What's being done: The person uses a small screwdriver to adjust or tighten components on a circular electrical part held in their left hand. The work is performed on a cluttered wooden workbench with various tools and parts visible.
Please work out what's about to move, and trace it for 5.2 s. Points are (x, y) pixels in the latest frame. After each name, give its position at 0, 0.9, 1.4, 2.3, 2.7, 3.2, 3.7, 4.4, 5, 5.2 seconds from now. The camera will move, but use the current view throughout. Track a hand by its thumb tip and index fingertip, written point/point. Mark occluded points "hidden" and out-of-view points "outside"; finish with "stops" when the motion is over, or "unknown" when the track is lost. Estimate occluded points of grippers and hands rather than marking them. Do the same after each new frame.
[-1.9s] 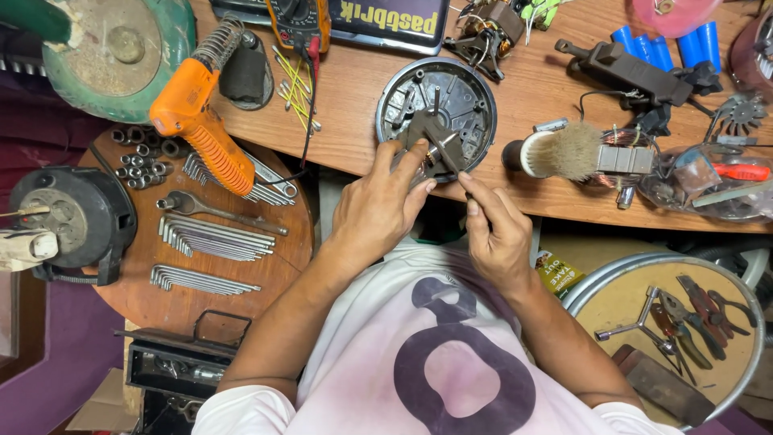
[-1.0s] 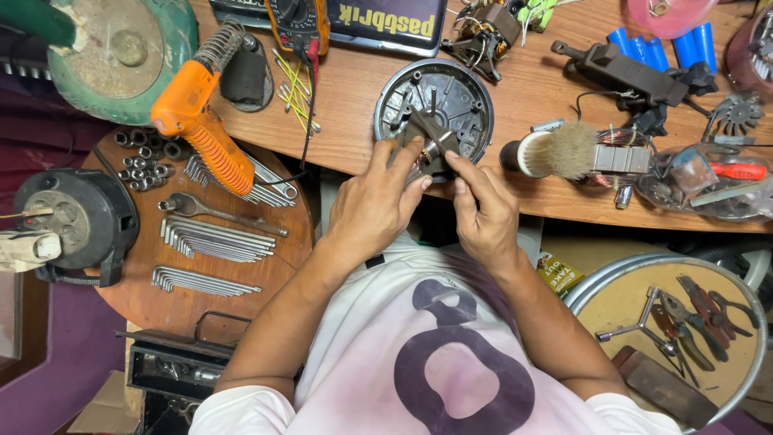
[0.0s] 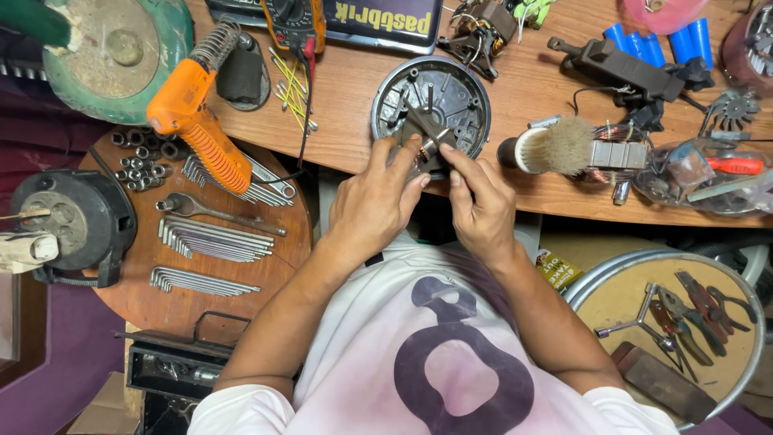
flat metal file: (437, 141) (447, 166) (440, 145) (450, 167) (443, 156) (444, 154) (446, 159) (447, 165) (449, 165) (441, 150)
right hand: (454, 172)/(439, 144) (462, 196)/(447, 170) (458, 177)/(443, 150) (465, 197)/(450, 170) (459, 185)/(444, 158) (461, 185)/(447, 158) (461, 191)/(447, 165) (461, 190)/(447, 164) (465, 197)/(452, 171) (456, 181)/(443, 155)

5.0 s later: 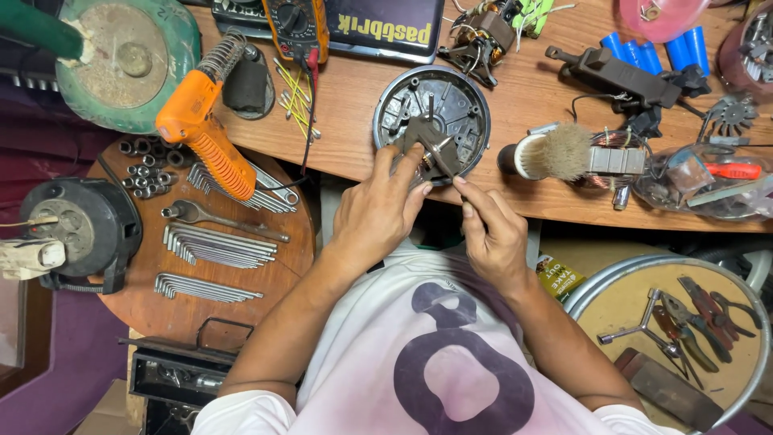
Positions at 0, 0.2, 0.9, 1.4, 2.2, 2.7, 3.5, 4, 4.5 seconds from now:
flat metal file: (451, 173) (443, 159) (439, 151) (449, 176) (443, 155) (453, 153) (446, 158) (442, 154) (449, 166)
right hand: (466, 204)/(454, 179) (457, 188)/(445, 163) (456, 184)/(441, 160) (463, 206)/(451, 181) (458, 184)/(443, 159) (468, 182)/(454, 158) (464, 190)/(449, 164) (458, 185)/(445, 159) (466, 199)/(451, 173)

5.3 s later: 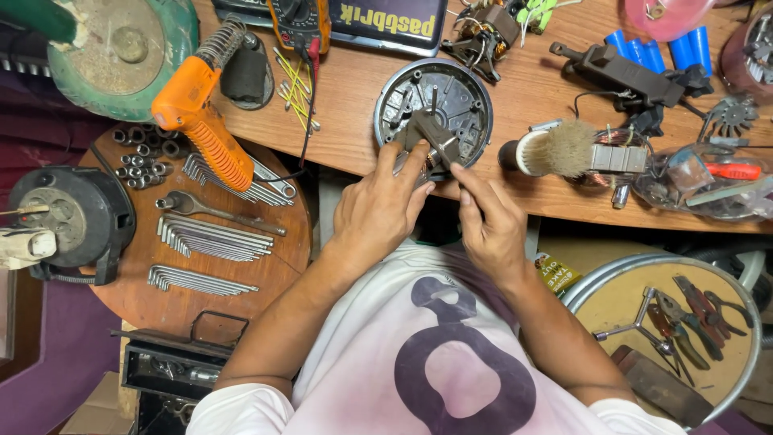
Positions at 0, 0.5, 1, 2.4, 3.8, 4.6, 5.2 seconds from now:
flat metal file: (447, 158) (447, 154) (448, 164) (455, 172) (453, 167) (441, 150) (453, 168)
right hand: (461, 191)/(447, 164) (461, 187)/(446, 162) (465, 198)/(449, 172) (468, 204)/(454, 179) (469, 201)/(453, 175) (456, 181)/(440, 155) (469, 200)/(455, 175)

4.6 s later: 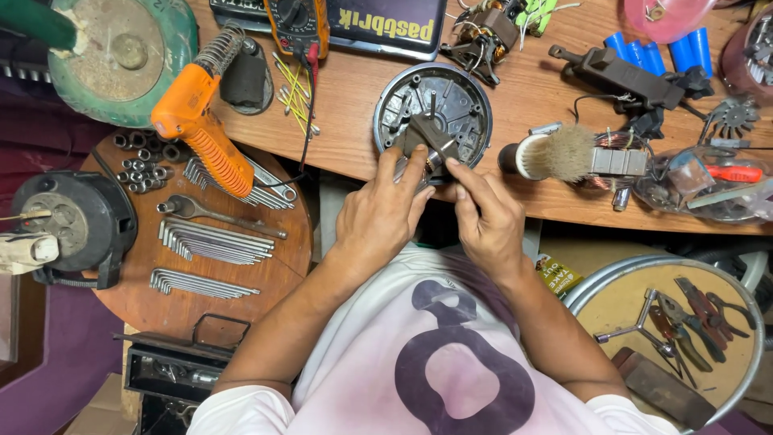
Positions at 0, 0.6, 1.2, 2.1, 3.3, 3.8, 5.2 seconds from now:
flat metal file: (442, 155) (454, 172) (451, 166) (446, 157) (451, 164) stops
right hand: (456, 185)/(441, 159) (469, 203)/(456, 179) (463, 198)/(451, 172) (460, 186)/(445, 161) stops

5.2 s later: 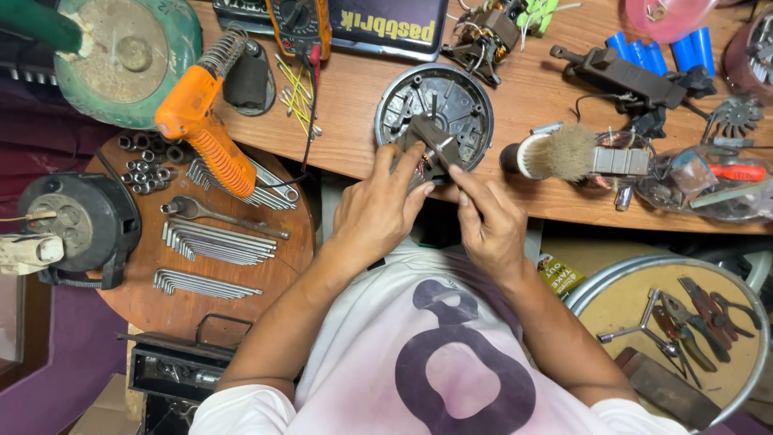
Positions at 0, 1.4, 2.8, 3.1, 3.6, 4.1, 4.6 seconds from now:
flat metal file: (446, 162) (443, 152) (444, 153) (446, 158) (449, 165) (446, 157) (462, 152)
right hand: (458, 190)/(444, 166) (458, 182)/(443, 159) (459, 182)/(445, 158) (460, 187)/(445, 164) (461, 195)/(447, 171) (462, 189)/(448, 167) (476, 184)/(462, 157)

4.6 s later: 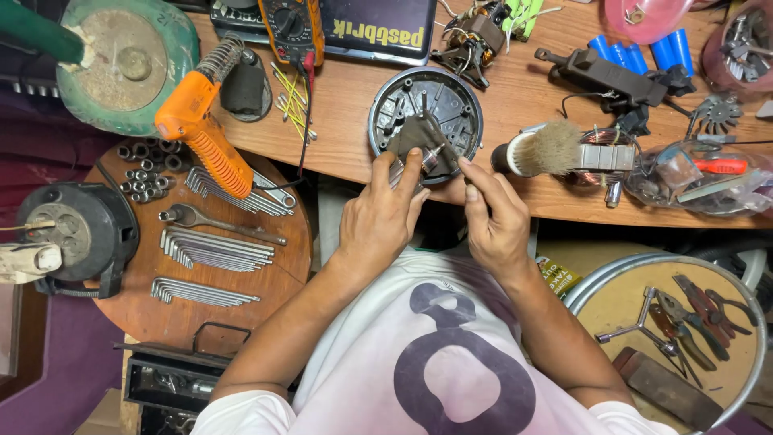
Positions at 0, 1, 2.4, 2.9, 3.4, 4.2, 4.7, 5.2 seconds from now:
left hand: (424, 192)/(417, 151) (425, 185)/(418, 141) (428, 156)/(418, 146) (429, 158)/(418, 148) (433, 170)/(418, 147) (428, 159)/(419, 147) stops

